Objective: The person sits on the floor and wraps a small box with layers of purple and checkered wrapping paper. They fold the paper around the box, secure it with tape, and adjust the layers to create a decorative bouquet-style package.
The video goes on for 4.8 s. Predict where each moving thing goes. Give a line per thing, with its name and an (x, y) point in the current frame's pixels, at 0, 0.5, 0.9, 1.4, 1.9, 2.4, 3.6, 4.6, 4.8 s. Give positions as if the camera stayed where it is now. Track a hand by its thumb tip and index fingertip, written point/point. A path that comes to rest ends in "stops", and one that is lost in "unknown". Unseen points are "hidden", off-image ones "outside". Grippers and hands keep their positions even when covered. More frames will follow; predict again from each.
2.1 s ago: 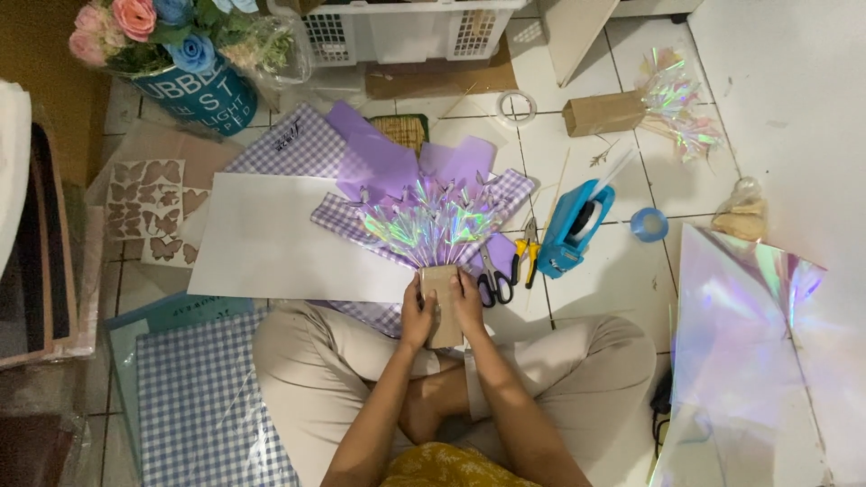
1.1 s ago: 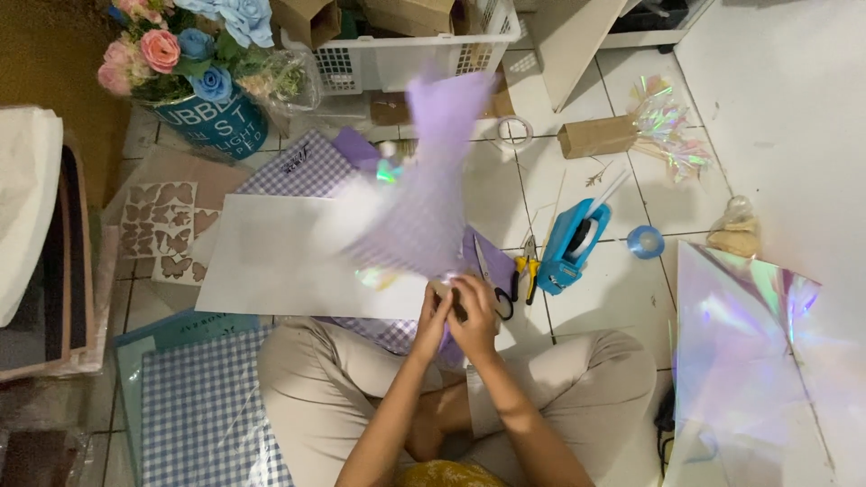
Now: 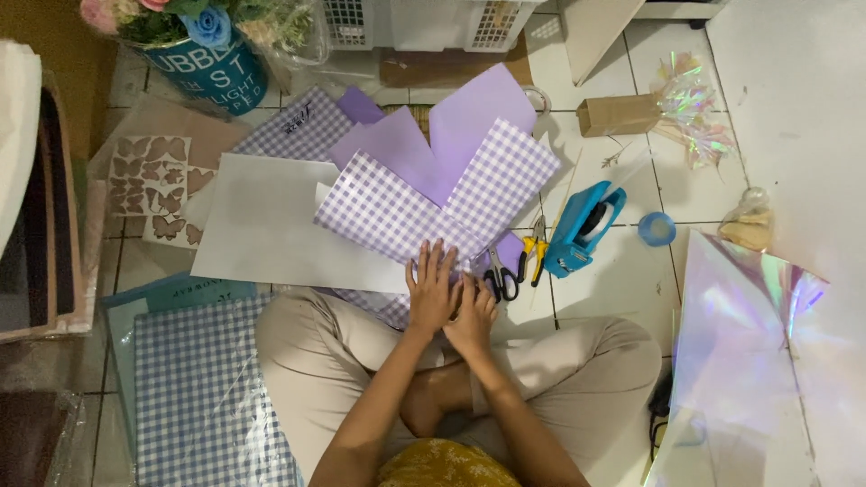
left hand: (461, 280)/(454, 249) (466, 288)/(465, 247) (477, 291)/(464, 245) (479, 288)/(463, 241) (480, 291)/(465, 243) (478, 290)/(463, 242) (473, 292)/(461, 244) stops
right hand: (444, 315)/(464, 273) (462, 241)/(470, 231) (464, 238)/(473, 240) (490, 240)/(492, 233) (572, 250)/(576, 255) (566, 275)/(570, 281) (468, 239)/(486, 227) (466, 264)/(463, 244) (469, 267)/(472, 244)

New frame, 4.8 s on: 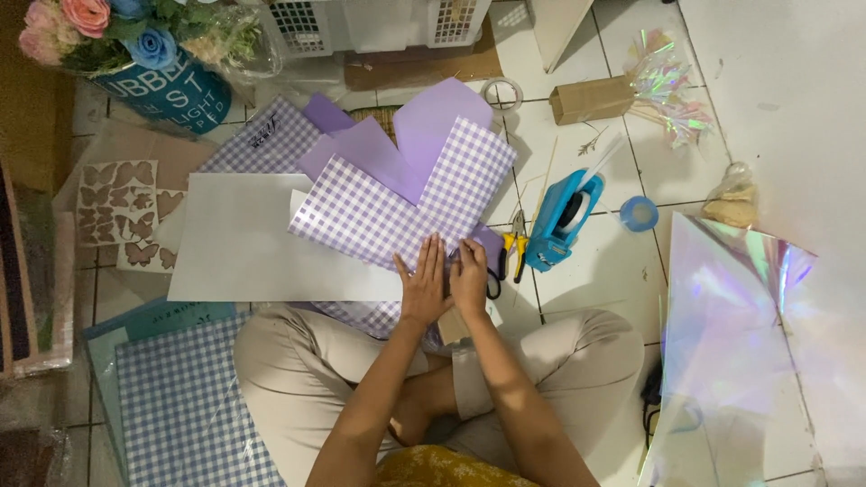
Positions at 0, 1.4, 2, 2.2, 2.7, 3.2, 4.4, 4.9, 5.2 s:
bouquet with cardboard box base, iridescent butterflies and purple checkered wrapping: (415, 211) (429, 185) (437, 192) (442, 186) (420, 192) (412, 216) (413, 220) (408, 219) (413, 212)
left hand: (462, 291)/(442, 243) (423, 273)/(412, 258) (430, 272)/(417, 259) (429, 267)/(421, 256) (428, 275)/(427, 260) (415, 287)/(398, 267) (420, 293)/(405, 268) (427, 286)/(403, 260) (433, 266)/(401, 244)
right hand: (458, 263)/(459, 240) (429, 282)/(441, 255) (438, 281)/(440, 256) (446, 277)/(440, 257) (436, 269)/(459, 245) (428, 282)/(449, 257) (437, 270)/(444, 256) (430, 275)/(441, 256) (425, 281)/(432, 254)

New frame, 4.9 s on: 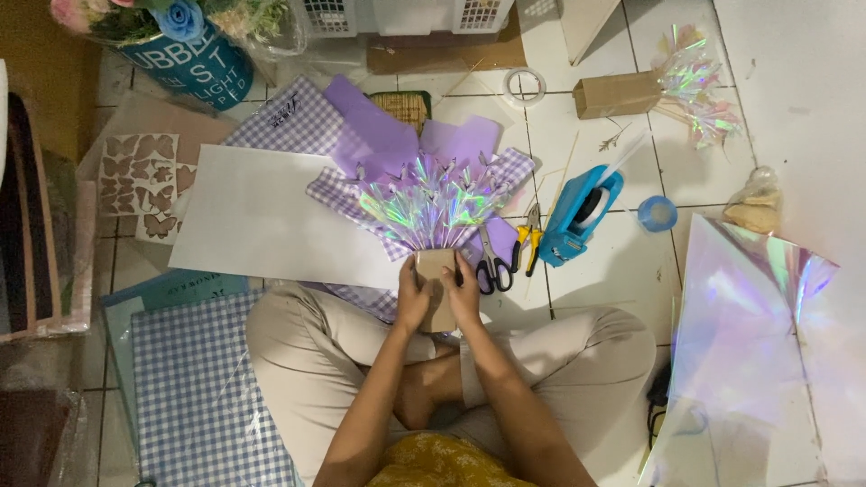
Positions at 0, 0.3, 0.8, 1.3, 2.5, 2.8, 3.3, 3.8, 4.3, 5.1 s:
left hand: (441, 277)/(418, 250) (449, 258)/(417, 234) (446, 257)/(430, 242) (444, 258)/(428, 244) (442, 259)/(434, 248) (441, 255)/(435, 248) (440, 258)/(430, 248) (433, 254)/(419, 246) (424, 252)/(418, 251) (435, 258)/(422, 252)
right hand: (444, 267)/(457, 248) (439, 272)/(448, 245) (466, 250)/(473, 246) (537, 175)/(540, 177) (581, 247)/(595, 244) (569, 256)/(564, 264) (565, 278)/(562, 260) (427, 256)/(432, 250) (427, 252)/(438, 254) (436, 253)/(438, 247)

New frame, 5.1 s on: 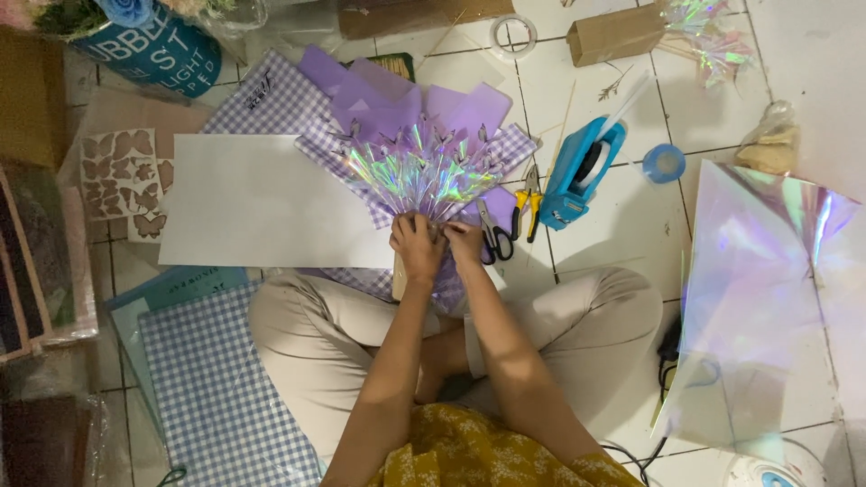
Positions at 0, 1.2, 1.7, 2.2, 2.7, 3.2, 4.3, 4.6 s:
bouquet with cardboard box base, iridescent butterflies and purple checkered wrapping: (419, 176) (424, 167) (424, 166) (396, 162) (397, 157) (398, 153) (398, 148) (406, 142)
left hand: (440, 234)/(426, 229) (434, 246)/(426, 228) (445, 260)/(425, 244) (431, 259)/(416, 244) (429, 257)/(417, 241) (427, 252)/(420, 235) (423, 245)/(407, 228) (417, 245)/(411, 224)
right hand: (441, 229)/(442, 222) (425, 229)/(431, 224) (429, 235)/(432, 228) (421, 237)/(424, 235) (419, 234)/(421, 229) (422, 229)/(425, 226) (428, 233)/(428, 219) (551, 221)/(574, 210)

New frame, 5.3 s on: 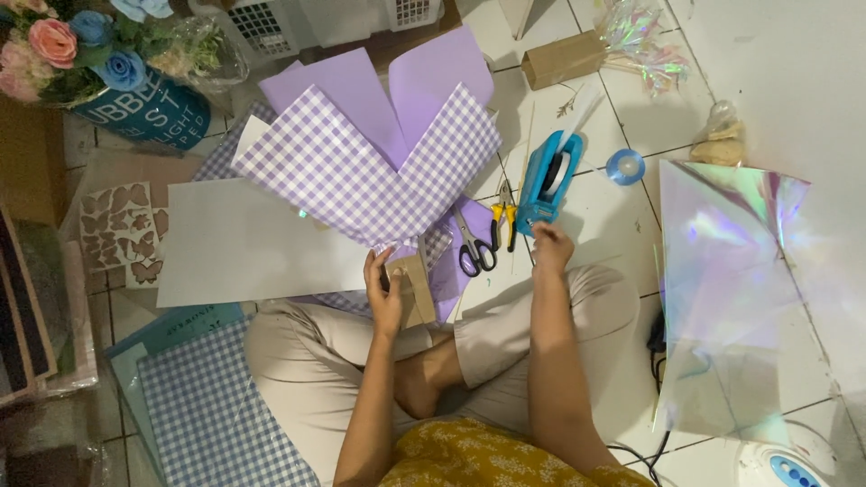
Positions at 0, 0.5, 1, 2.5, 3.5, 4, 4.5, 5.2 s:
bouquet with cardboard box base, iridescent butterflies and purple checkered wrapping: (386, 180) (396, 181) (403, 185) (375, 178) (382, 165) (396, 167) stops
left hand: (397, 271)/(388, 249) (400, 272)/(395, 249) (403, 271)/(394, 246) (390, 272)/(399, 248) (395, 264)/(409, 244) (402, 266)/(413, 246) (403, 269)/(413, 248) (399, 268)/(397, 249)
right hand: (535, 227)/(537, 226) (542, 228)/(546, 228) (411, 256)/(412, 252) (409, 246)/(414, 240) (423, 244)/(420, 237) (431, 243)/(428, 237) (430, 245)/(430, 236) (421, 251)/(428, 240)

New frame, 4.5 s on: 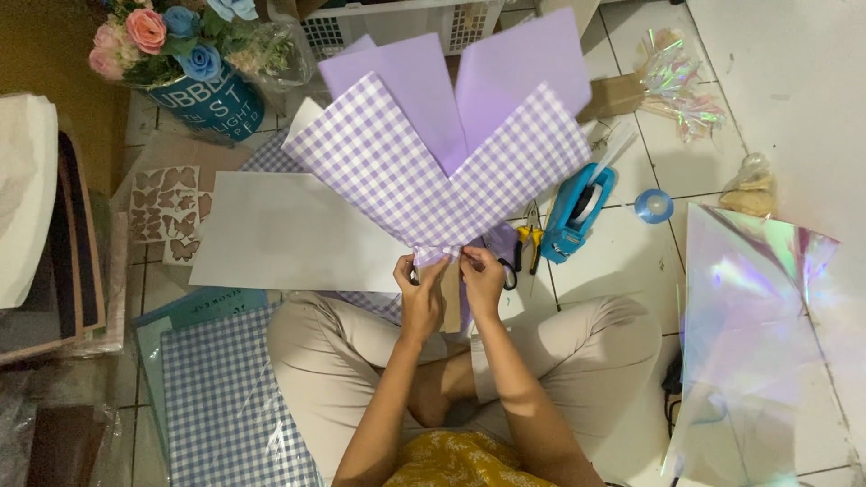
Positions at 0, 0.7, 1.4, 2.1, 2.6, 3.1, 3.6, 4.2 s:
bouquet with cardboard box base, iridescent butterflies and purple checkered wrapping: (442, 183) (440, 185) (425, 183) (443, 182) (451, 186) (451, 186) (446, 202) (436, 215)
left hand: (435, 278)/(447, 258) (431, 277)/(432, 257) (424, 275)/(426, 260) (428, 276)/(419, 252) (434, 279)/(422, 249) (447, 282)/(433, 256) (443, 288)/(443, 264) (436, 291)/(430, 265)
right hand: (463, 259)/(463, 250) (454, 263)/(461, 253) (431, 276)/(434, 256) (438, 273)/(456, 247) (448, 275)/(458, 252) (450, 274)/(461, 254) (462, 275)/(471, 258) (453, 286)/(462, 262)

